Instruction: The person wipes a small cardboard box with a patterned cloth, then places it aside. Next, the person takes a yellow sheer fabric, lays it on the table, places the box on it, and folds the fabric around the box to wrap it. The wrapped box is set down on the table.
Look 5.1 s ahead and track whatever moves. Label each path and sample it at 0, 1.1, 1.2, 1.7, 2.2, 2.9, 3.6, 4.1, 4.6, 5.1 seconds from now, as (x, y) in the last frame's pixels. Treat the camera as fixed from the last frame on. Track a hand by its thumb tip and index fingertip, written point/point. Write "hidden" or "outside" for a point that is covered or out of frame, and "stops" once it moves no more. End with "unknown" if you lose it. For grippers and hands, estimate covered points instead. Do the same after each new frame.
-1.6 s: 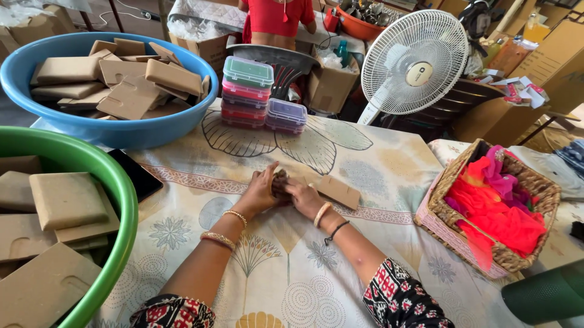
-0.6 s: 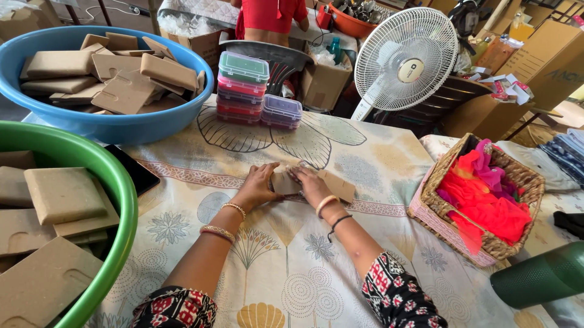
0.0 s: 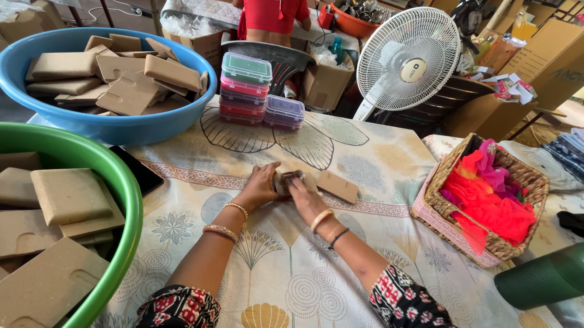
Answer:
small brown cardboard box: (292, 184) (300, 180) (303, 180) (298, 183) (292, 187) (291, 186) (297, 177) (304, 209) (316, 202) (290, 197)
patterned wiping cloth: (287, 180) (286, 175) (285, 176) (298, 189) (307, 191) (301, 177) (312, 203) (307, 169) (330, 191) (303, 167)
left hand: (288, 200)/(279, 163) (286, 197)/(280, 151) (286, 198)/(281, 151) (289, 205)/(284, 155) (288, 205)/(284, 158) (290, 205)/(286, 162) (293, 180)/(295, 174) (307, 192)/(311, 183) (318, 199)/(318, 191) (284, 175)/(302, 176)
right hand: (298, 194)/(290, 185) (291, 184)/(282, 174) (291, 186)/(281, 177) (309, 203)/(293, 195) (305, 183)/(298, 175) (304, 188)/(304, 174) (305, 183)/(310, 187) (319, 176)/(315, 166) (334, 166)/(324, 175) (300, 187)/(301, 165)

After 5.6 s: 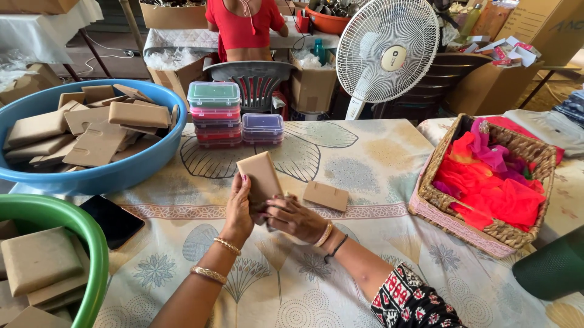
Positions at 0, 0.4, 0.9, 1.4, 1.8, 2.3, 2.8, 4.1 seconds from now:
small brown cardboard box: (261, 180) (277, 203) (288, 213) (268, 205) (269, 207) (283, 217) (289, 219) (296, 213)
small brown cardboard box: (326, 196) (326, 196) (326, 196) (326, 196) (323, 196) (320, 192) (278, 188) (295, 200)
patterned wiping cloth: (269, 213) (285, 186) (306, 185) (306, 196) (333, 191) (344, 195) (306, 196) (322, 203)
left hand: (244, 178)/(248, 168) (271, 193)/(277, 180) (280, 197)/(292, 192) (269, 201)/(253, 188) (255, 204)/(248, 195) (264, 206)/(262, 206) (277, 201)/(274, 196) (282, 213)/(280, 196)
right hand: (275, 221)/(268, 215) (283, 200)/(282, 179) (307, 180)/(306, 176) (305, 200)/(309, 188) (321, 199)/(329, 188) (326, 195)/(335, 186) (294, 196)/(295, 190) (306, 206)/(313, 188)

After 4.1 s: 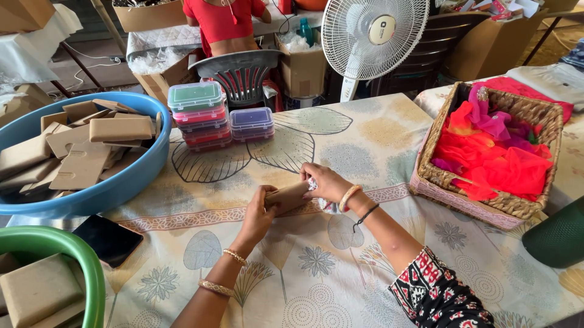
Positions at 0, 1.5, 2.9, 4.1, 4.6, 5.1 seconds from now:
small brown cardboard box: (287, 195) (289, 196) (292, 204) (286, 206) (290, 202) (288, 182)
patterned wiping cloth: (318, 193) (316, 195) (300, 180) (276, 189) (312, 198) (311, 161)
left hand: (278, 207)/(275, 190) (285, 207)/(271, 192) (294, 223)/(271, 189) (290, 221)/(266, 183) (291, 222)/(268, 185) (278, 195)/(281, 187)
right hand: (302, 198)/(307, 179) (303, 180)/(304, 181) (292, 179)/(297, 164) (287, 193)/(283, 194) (307, 184)/(311, 182) (316, 156)/(316, 148)

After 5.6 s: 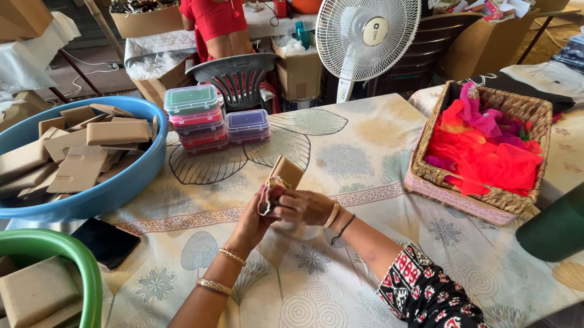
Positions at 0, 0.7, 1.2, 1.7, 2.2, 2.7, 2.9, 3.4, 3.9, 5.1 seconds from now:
small brown cardboard box: (286, 178) (279, 199) (281, 197) (282, 196) (282, 195) (282, 195) (278, 194) (274, 196) (272, 195) (261, 198)
patterned wiping cloth: (271, 194) (316, 184) (330, 178) (437, 194) (452, 190) (451, 185) (445, 182) stops
bunch of red and pink sheer fabrics: (484, 148) (484, 148) (484, 148) (484, 148) (484, 148) (484, 148) (484, 140) (483, 141) (470, 135) (494, 122)
left hand: (258, 190)/(274, 190) (279, 219)/(259, 182) (281, 218)/(265, 183) (281, 216)/(268, 185) (281, 215)/(268, 184) (280, 216)/(267, 185) (276, 215)/(264, 182) (273, 215)/(261, 181) (271, 212)/(260, 180) (442, 153)/(437, 139)
right hand: (282, 210)/(278, 207) (311, 174)/(309, 166) (336, 165)/(335, 160) (444, 185)/(440, 180) (471, 176)/(463, 169) (463, 176)/(458, 167) (479, 154)/(472, 146) (447, 128)/(457, 121) (456, 124)/(457, 130) (446, 128)/(444, 127)

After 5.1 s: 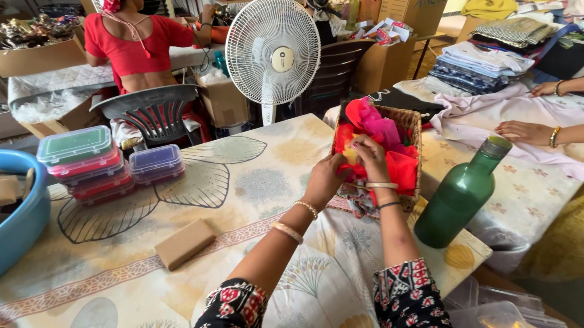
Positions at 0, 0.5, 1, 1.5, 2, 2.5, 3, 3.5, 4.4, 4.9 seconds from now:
yellow sheer fabric: (350, 155) (346, 154) (334, 165) (338, 175) (274, 235) (320, 224) (249, 283) (203, 287) (176, 264) (173, 261)
bunch of red and pink sheer fabrics: (376, 146) (378, 147) (374, 147) (372, 148) (366, 150) (370, 148) (366, 161) (374, 163) (370, 154) (371, 155)
left hand: (350, 173)/(343, 160) (340, 164)/(337, 161) (310, 170)/(312, 165) (317, 190)/(322, 191) (268, 211)/(272, 206) (304, 199)/(306, 189) (237, 263)/(246, 239) (206, 272)/(207, 263) (183, 253)/(184, 240) (177, 249)/(179, 237)
right hand: (349, 149)/(348, 148) (353, 140)/(345, 139) (347, 147)/(351, 147) (353, 148)/(355, 141) (366, 143)/(361, 140) (351, 158)/(345, 150) (359, 148)/(349, 121) (337, 164)/(338, 156) (341, 166)/(339, 167) (342, 171)/(339, 166)

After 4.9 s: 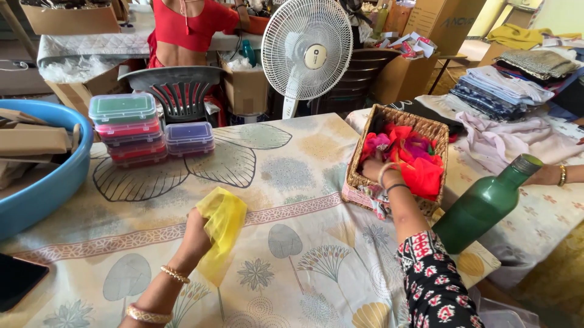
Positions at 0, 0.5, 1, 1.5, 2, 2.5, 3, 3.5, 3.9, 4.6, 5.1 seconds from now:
yellow sheer fabric: (222, 228) (220, 231) (218, 226) (214, 223) (215, 224) (214, 222) (234, 214) (235, 216) (235, 233) (248, 238) (240, 224)
bunch of red and pink sheer fabrics: (405, 160) (407, 160) (412, 162) (410, 160) (409, 159) (404, 163) (412, 171) stops
left hand: (227, 218)/(229, 207) (223, 213)/(223, 206) (220, 217)/(221, 207) (216, 212)/(218, 202) (214, 213)/(216, 206) (211, 210)/(212, 201) (229, 212)/(233, 198) (214, 195)/(219, 185) (232, 200)/(221, 174) (224, 223)/(246, 215) (222, 209)/(235, 205)
right hand: (369, 173)/(367, 169) (367, 165)/(370, 152) (365, 166)/(364, 156) (372, 160)/(368, 161) (363, 170)/(366, 166) (387, 157)/(382, 152) (234, 230)/(223, 182) (263, 196)/(254, 185) (264, 189)/(255, 187) (283, 179)/(277, 172) (279, 180)/(271, 183)

